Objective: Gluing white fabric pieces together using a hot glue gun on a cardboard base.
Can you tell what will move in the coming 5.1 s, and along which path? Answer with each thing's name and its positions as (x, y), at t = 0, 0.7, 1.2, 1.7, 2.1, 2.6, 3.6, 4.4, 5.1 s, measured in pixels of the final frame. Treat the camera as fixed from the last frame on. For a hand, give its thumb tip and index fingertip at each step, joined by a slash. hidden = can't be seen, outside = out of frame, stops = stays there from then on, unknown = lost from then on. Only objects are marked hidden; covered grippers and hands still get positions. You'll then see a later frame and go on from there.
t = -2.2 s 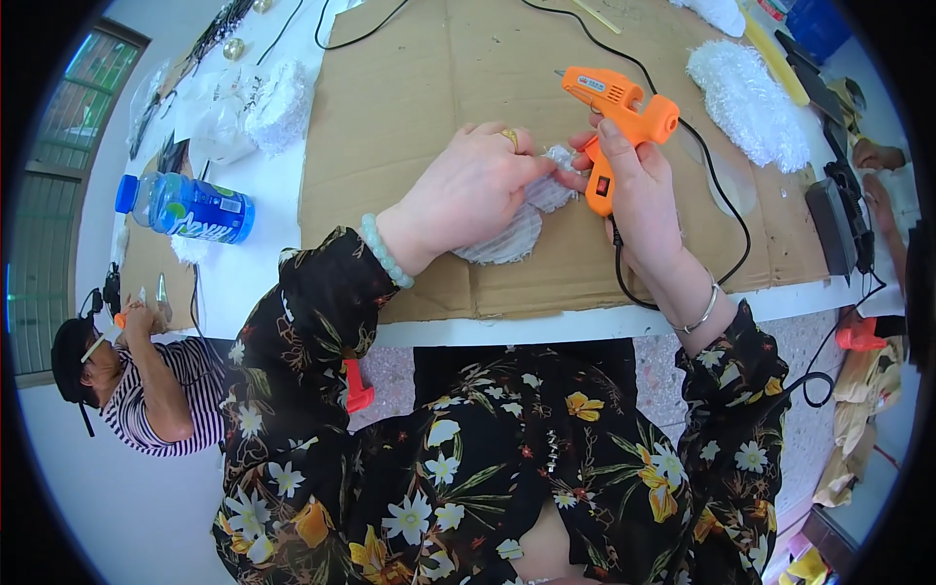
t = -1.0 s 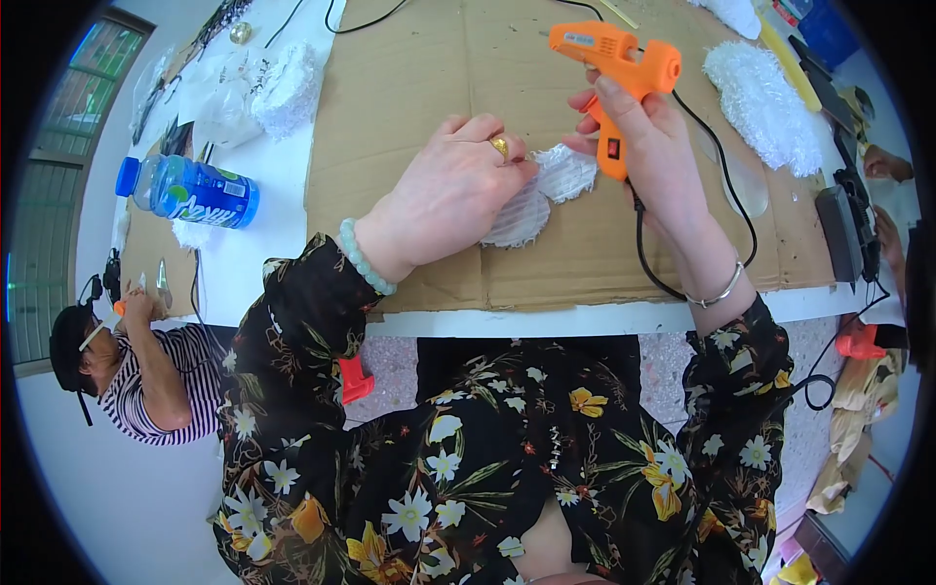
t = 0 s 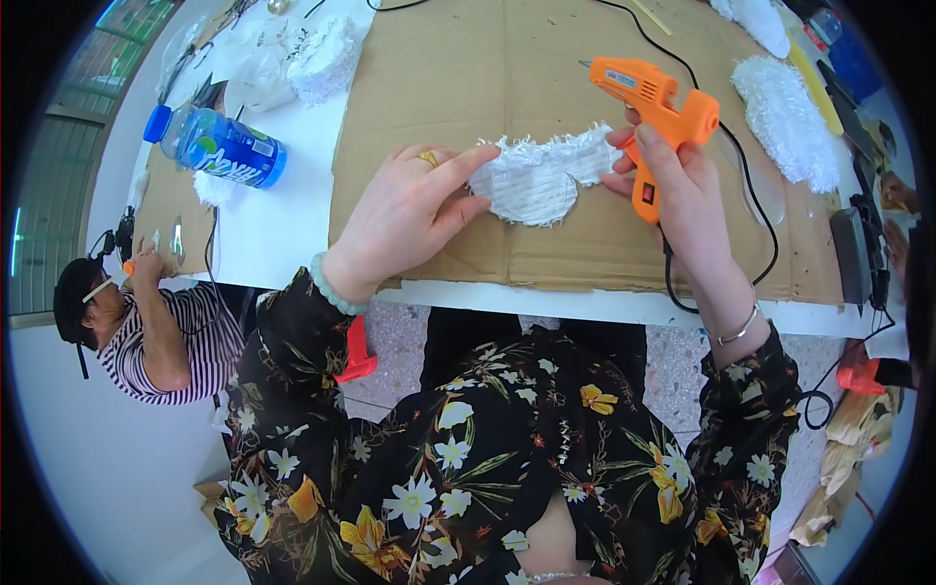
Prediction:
orange hot glue gun: (655, 111) (672, 87) (678, 125) (692, 138) (704, 139) (709, 145) (690, 177) stops
white wing-shaped fabric piece: (538, 177) (556, 187) (551, 182) (558, 178) (558, 177) (569, 174) (608, 220) stops
left hand: (479, 203)/(495, 155) (512, 198)/(541, 170) (492, 218)/(522, 166) (488, 237)/(518, 222) (489, 247)/(519, 238) (513, 245)/(546, 238) (564, 276)/(592, 211) (563, 285)/(597, 217) (562, 286)/(598, 222)
right hand: (647, 124)/(627, 115) (665, 104)/(640, 88) (678, 153)/(648, 125) (688, 167)/(661, 138) (703, 169)/(674, 137) (709, 173)/(682, 141) (697, 216)/(682, 197) (683, 216)/(678, 201) (694, 219)/(689, 201)

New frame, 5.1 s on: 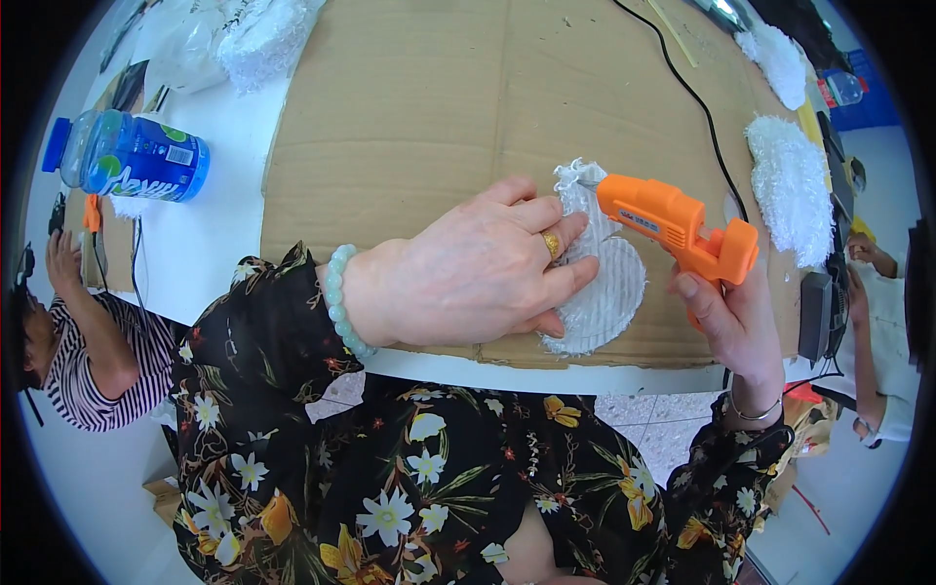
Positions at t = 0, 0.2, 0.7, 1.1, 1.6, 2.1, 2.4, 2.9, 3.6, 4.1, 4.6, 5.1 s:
orange hot glue gun: (680, 230) (681, 230) (687, 232) (694, 234) (700, 234) (698, 229) (691, 222) (696, 226) (703, 220) (704, 224) (693, 216) (687, 211)
right hand: (682, 280)/(677, 249) (681, 279)/(677, 254) (684, 283)/(688, 258) (690, 285)/(692, 255) (695, 284)/(698, 251) (697, 278)/(700, 267) (694, 273)/(698, 266) (704, 273)/(713, 268) (707, 273)/(715, 250) (708, 276)/(715, 257) (702, 270)/(703, 234) (693, 263)/(701, 252)

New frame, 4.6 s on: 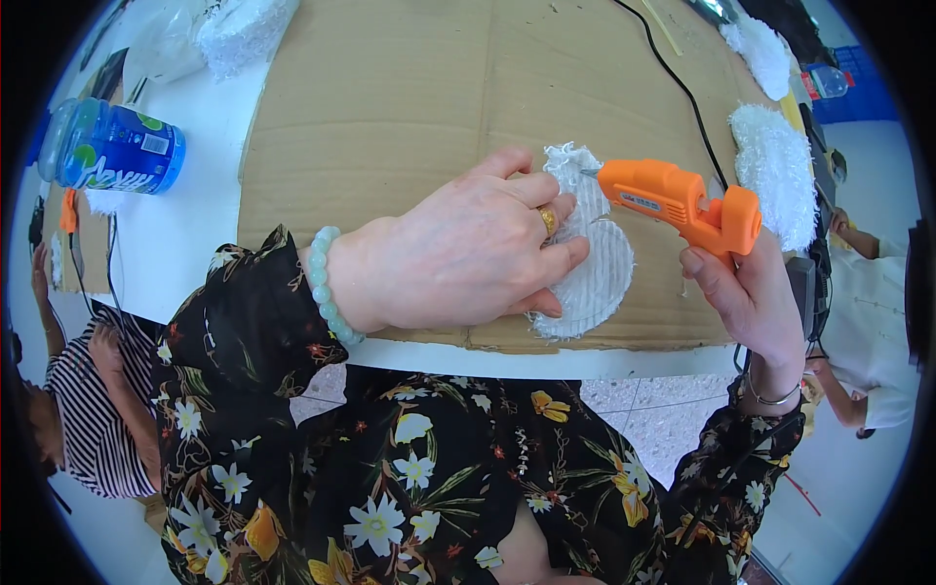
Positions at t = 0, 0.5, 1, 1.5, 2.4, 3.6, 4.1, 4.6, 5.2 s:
orange hot glue gun: (682, 205) (676, 199) (690, 205) (699, 216) (698, 217) (699, 240) (699, 243) (697, 246) (699, 215)
right hand: (692, 258)/(691, 223) (683, 250)/(690, 239) (700, 259)/(701, 231) (707, 268)/(712, 229) (710, 268)/(712, 229) (718, 298)/(715, 239) (715, 298)/(712, 242) (709, 301)/(711, 248) (707, 267)/(714, 237)

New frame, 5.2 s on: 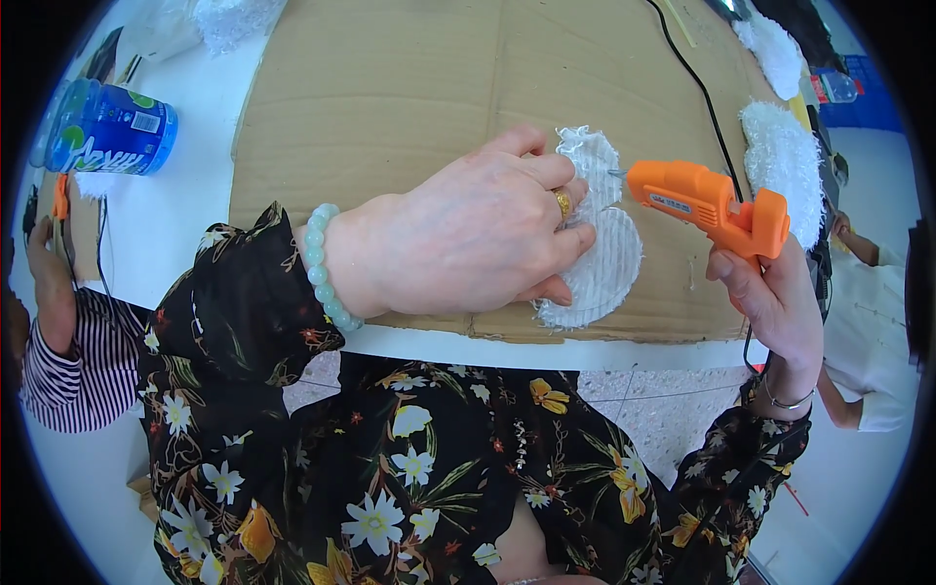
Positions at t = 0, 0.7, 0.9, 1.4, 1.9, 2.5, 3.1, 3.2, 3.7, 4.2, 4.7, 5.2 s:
orange hot glue gun: (708, 208) (703, 213) (707, 219) (705, 215) (705, 212) (718, 213) (751, 195) (756, 185) (727, 11) (599, 29) (516, 31) (507, 79)
left hand: (555, 286)/(558, 236) (546, 292)/(575, 233) (559, 287)/(568, 234) (547, 293)/(580, 234) unknown
right hand: (714, 261)/(721, 231) (721, 266)/(725, 240) (718, 275)/(721, 244) (713, 269)/(710, 234) (713, 264)/(716, 225) (719, 264)/(710, 229) (764, 251)/(724, 196) (767, 241)/(730, 185) (740, 91)/(733, 46) (729, 190)/(724, 88) (822, 131)/(819, 125) (770, 112)/(770, 107)

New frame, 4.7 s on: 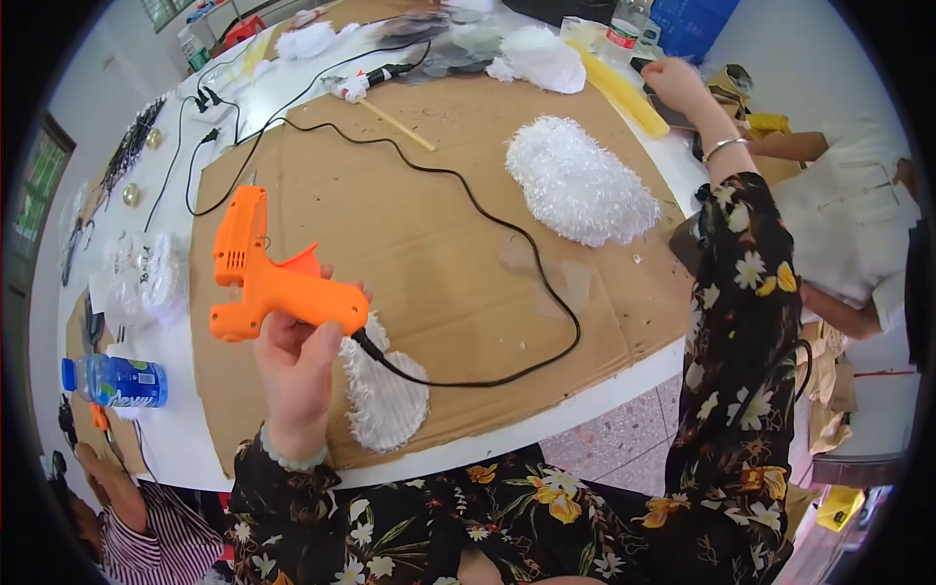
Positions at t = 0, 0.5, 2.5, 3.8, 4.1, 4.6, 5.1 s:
orange hot glue gun: (272, 284) (284, 310) (369, 209) stops
pale yellow glue stick: (398, 124) (398, 124) (400, 107) (396, 107) (368, 84) (372, 89) (395, 68)
white and black glue gun: (360, 85) (360, 85) (360, 85) (395, 86) (390, 67) (402, 69) (385, 58)
left hand: (333, 326)/(317, 273) (357, 361)/(333, 293) (303, 128)/(312, 123) (370, 99)/(374, 86) (366, 79)/(379, 61) (372, 74)/(399, 56) (365, 76)/(362, 82)
right hand: (643, 75)/(642, 71) (605, 104)/(605, 99) (451, 114)/(463, 114) (434, 117)/(446, 122) (386, 92)/(401, 101) (392, 104)/(405, 117) (416, 67)/(423, 82)

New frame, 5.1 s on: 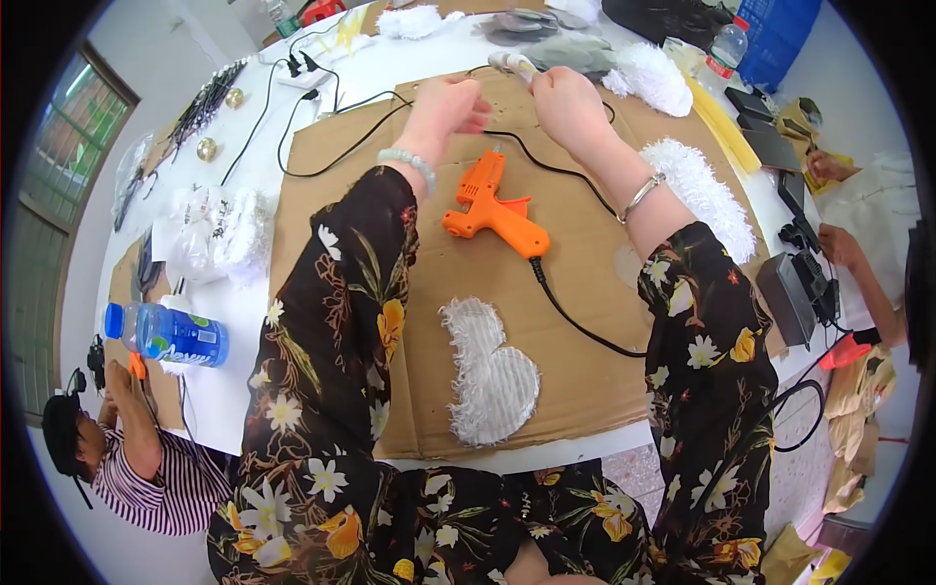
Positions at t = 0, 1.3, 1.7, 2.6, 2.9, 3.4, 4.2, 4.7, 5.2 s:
orange hot glue gun: (488, 209) (488, 209) (488, 209) (487, 204) (450, 182) (420, 218) (462, 235) stops
pale yellow glue stick: (526, 78) (580, 132) (590, 153) (525, 160) (524, 127) (513, 147) (589, 349) (547, 328) (528, 323)
white and black glue gun: (510, 63) (434, 59) (447, 95) (427, 101) stops
left hand: (484, 76)/(475, 80) (411, 40)/(415, 51) (425, 64)/(412, 67) (437, 177)/(439, 169) (396, 163)/(427, 165) (387, 198)/(416, 205) (436, 211)/(465, 217) stops
right hand: (539, 78)/(541, 93) (624, 172)/(626, 170) (635, 190)/(635, 184) (526, 227)/(542, 193) (513, 211)/(520, 178) (502, 236)/(506, 195) (629, 383)/(576, 347) (595, 392)/(576, 347) (580, 383)/(553, 338)

